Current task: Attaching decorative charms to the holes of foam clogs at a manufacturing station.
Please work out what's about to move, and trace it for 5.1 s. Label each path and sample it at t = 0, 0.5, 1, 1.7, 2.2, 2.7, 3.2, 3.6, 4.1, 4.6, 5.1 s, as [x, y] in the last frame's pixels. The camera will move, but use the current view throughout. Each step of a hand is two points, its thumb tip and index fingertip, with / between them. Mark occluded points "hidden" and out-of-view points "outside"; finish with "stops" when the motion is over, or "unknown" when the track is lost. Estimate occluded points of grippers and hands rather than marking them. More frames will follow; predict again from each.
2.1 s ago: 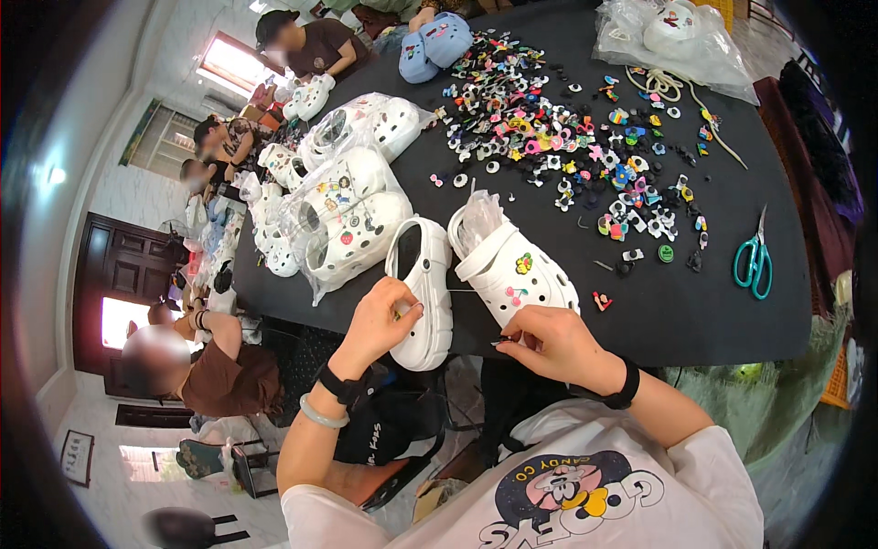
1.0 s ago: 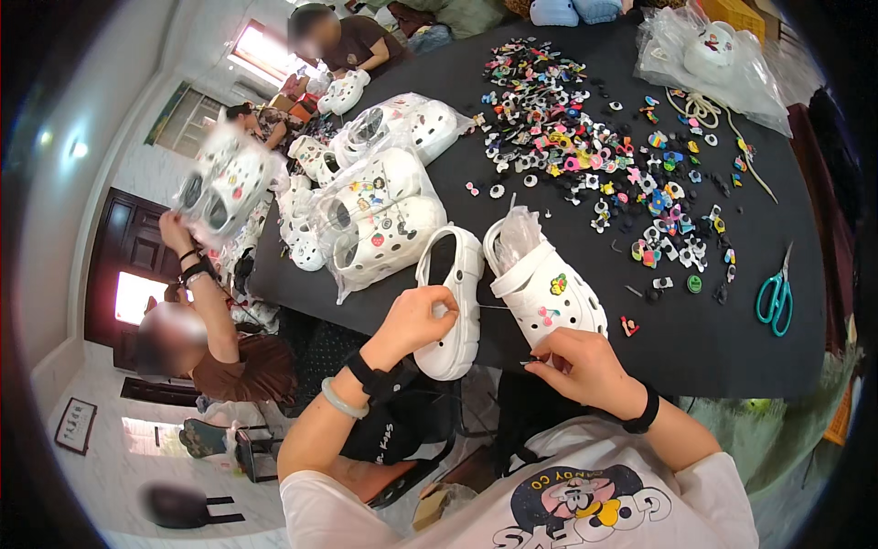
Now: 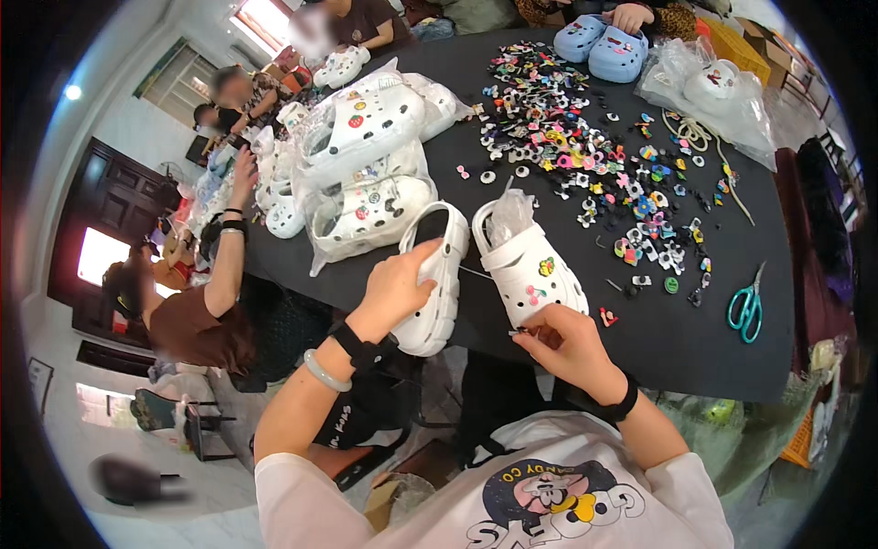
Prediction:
white foam clog with charms: [434, 279] [424, 280] [424, 280] [424, 280] [424, 280] [424, 280] [424, 280] [424, 280] [427, 281] [428, 300] [342, 358]
white clog stuffed with plastic: [525, 268] [526, 277] [526, 277] [526, 278] [526, 277] [527, 281] [530, 280] [533, 285] [474, 307] [472, 314] [352, 334]
small round red charm: [516, 331] [534, 309] [524, 305] [519, 294] [524, 295] [532, 289] [536, 288] [458, 295] [458, 295] [458, 295] hidden
left hand: [431, 284]/[438, 242] [471, 311]/[464, 276] [515, 311]/[512, 304] [513, 298]/[509, 287] [522, 292]/[507, 270] [529, 286]/[511, 274] [533, 287]/[518, 272] [494, 334]/[472, 304] [442, 280]/[450, 246] [450, 289]/[469, 264] [332, 333]/[330, 318]
right hand: [518, 341]/[530, 332] [535, 317]/[537, 305] [537, 312]/[532, 289] [543, 303]/[546, 271] [533, 326]/[558, 251] [536, 333]/[558, 257] [537, 334]/[562, 256] [558, 317]/[578, 265] [521, 369]/[525, 301] [527, 363]/[530, 303] [532, 368]/[530, 319]

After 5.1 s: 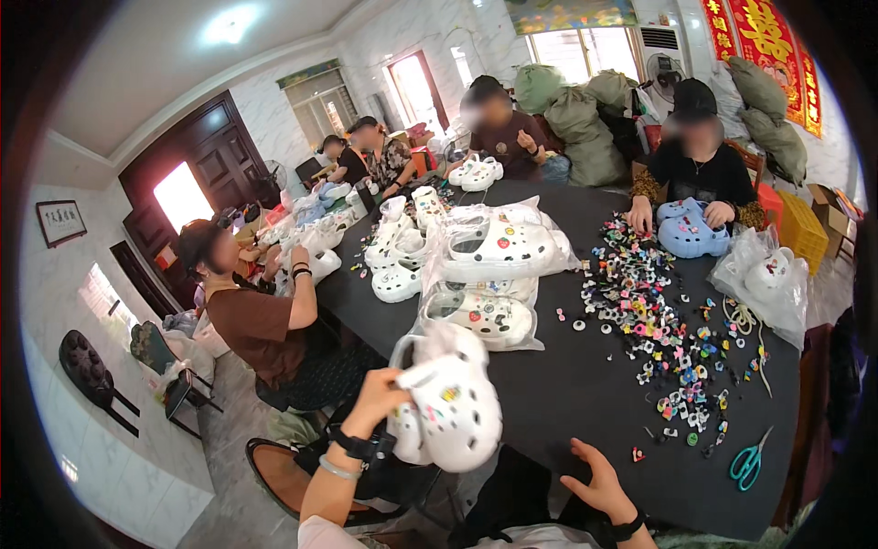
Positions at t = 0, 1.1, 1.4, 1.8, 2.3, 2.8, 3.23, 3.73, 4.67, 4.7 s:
white foam clog with charms: [409, 419] [347, 328] [344, 336] [388, 334] [386, 335] [390, 338] [343, 319] hidden hidden hidden
white clog stuffed with plastic: [456, 401] [394, 320] [388, 306] [389, 297] [389, 300] [397, 304] [323, 267] stops
clear plastic shoe bag: hidden [497, 278] [497, 278] [497, 278] [497, 278] [497, 278] [497, 278] [495, 287] [527, 427] [528, 428]
white clog with pink charms: hidden hidden [537, 312] [537, 312] [537, 312] [537, 312] [537, 312] [538, 312] [541, 382] [540, 383]
white clog with brown charms: hidden hidden hidden [480, 321] [480, 321] [480, 321] [480, 321] [476, 320] [561, 425] [561, 426]
left hand: [410, 395]/[412, 383] [361, 311]/[363, 308] [367, 301]/[365, 301] [386, 308]/[381, 305] [378, 318]/[367, 315] [377, 323]/[373, 309] [436, 260]/[414, 229] [500, 258]/[490, 257] [491, 436]/[504, 410] [497, 439]/[507, 409]
right hand: [562, 481]/[575, 441] [567, 478]/[570, 457] [569, 477]/[571, 463] [568, 476]/[566, 468] [569, 474]/[565, 469] [568, 476]/[564, 472] [567, 477]/[562, 473] [562, 477]/[558, 473] [605, 445]/[606, 425] [604, 445]/[607, 425]

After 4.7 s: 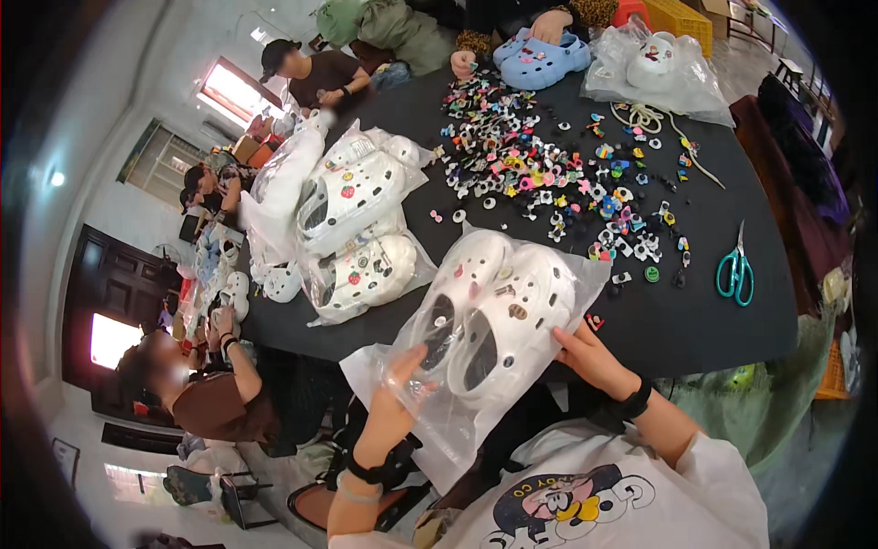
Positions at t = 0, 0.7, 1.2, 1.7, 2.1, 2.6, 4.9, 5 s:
clear plastic shoe bag: [480, 340] [463, 355] [536, 341] [572, 355] [623, 326] [666, 282] [623, 373] [631, 375]
white clog with pink charms: [456, 298] [446, 326] [470, 382] [505, 388] [492, 379] [368, 358] [432, 295] [432, 295]
white clog with brown charms: [510, 321] [501, 373] [527, 425] [551, 443] [543, 423] [432, 388] [462, 325] [462, 325]
left hand: [432, 388]/[424, 353] [430, 387]/[435, 365] [460, 437]/[468, 415] [484, 451]/[486, 441] [486, 439]/[480, 434] [389, 414]/[381, 395] [579, 424]/[576, 420] [547, 431]/[547, 425]
right hand: [554, 329]/[548, 304] [585, 318]/[547, 310] [646, 295]/[614, 295] [623, 310]/[611, 293] [707, 255]/[682, 243] [723, 248]/[704, 226] [608, 377]/[589, 361] [631, 369]/[619, 361]

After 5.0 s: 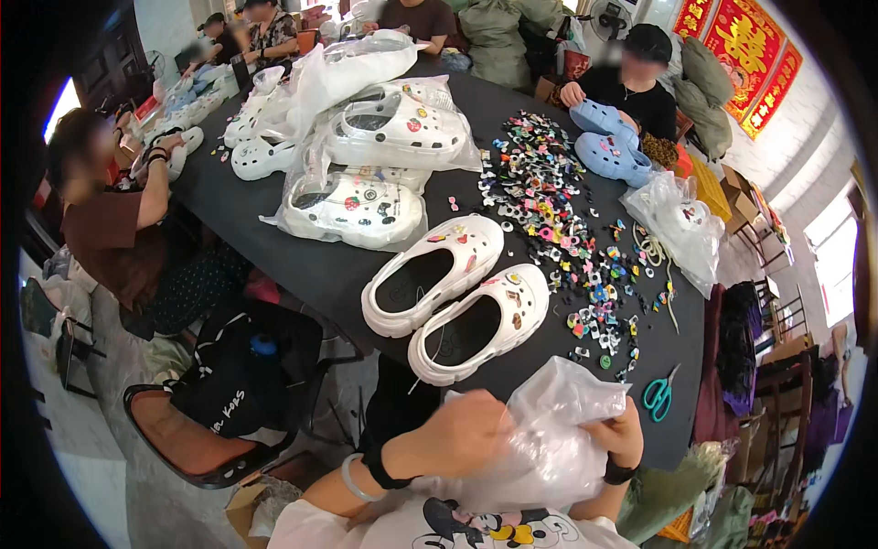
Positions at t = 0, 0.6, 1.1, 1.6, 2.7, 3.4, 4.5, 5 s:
clear plastic shoe bag: [546, 432] [520, 444] [496, 400] [516, 398] [469, 363] [444, 317] [499, 360] [482, 336]
white clog with brown charms: [480, 323] [480, 323] [480, 323] [480, 323] [505, 310] [499, 303] [506, 316] [499, 308]
left hand: [498, 450]/[502, 444] [476, 411]/[453, 390] [496, 416]/[513, 398] [449, 411]/[469, 362] [462, 344]/[460, 334] [400, 337]/[405, 307] [376, 348]/[387, 332] [390, 331]/[403, 319]
right hand: [576, 425]/[570, 414] [535, 433]/[523, 397] [516, 423]/[504, 390] [494, 418]/[493, 389] [465, 408]/[478, 357] [453, 361]/[458, 335] [545, 389]/[528, 377] [536, 383]/[515, 353]

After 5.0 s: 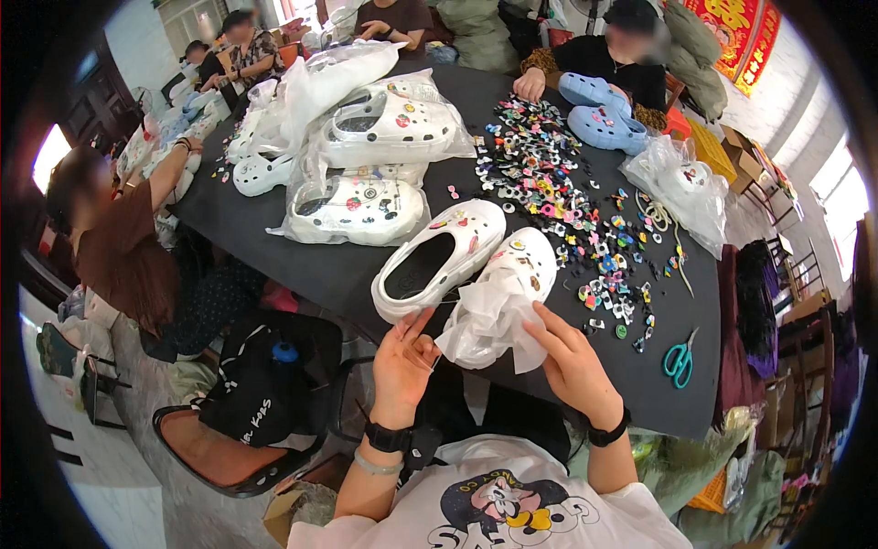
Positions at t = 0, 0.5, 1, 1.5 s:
left hand: [403, 323]/[415, 310] [436, 308]/[447, 304] [419, 333]/[408, 317] [445, 324]/[444, 306]
right hand: [551, 359]/[527, 331] [676, 350]/[683, 326] [673, 362]/[693, 346] [690, 361]/[697, 339]

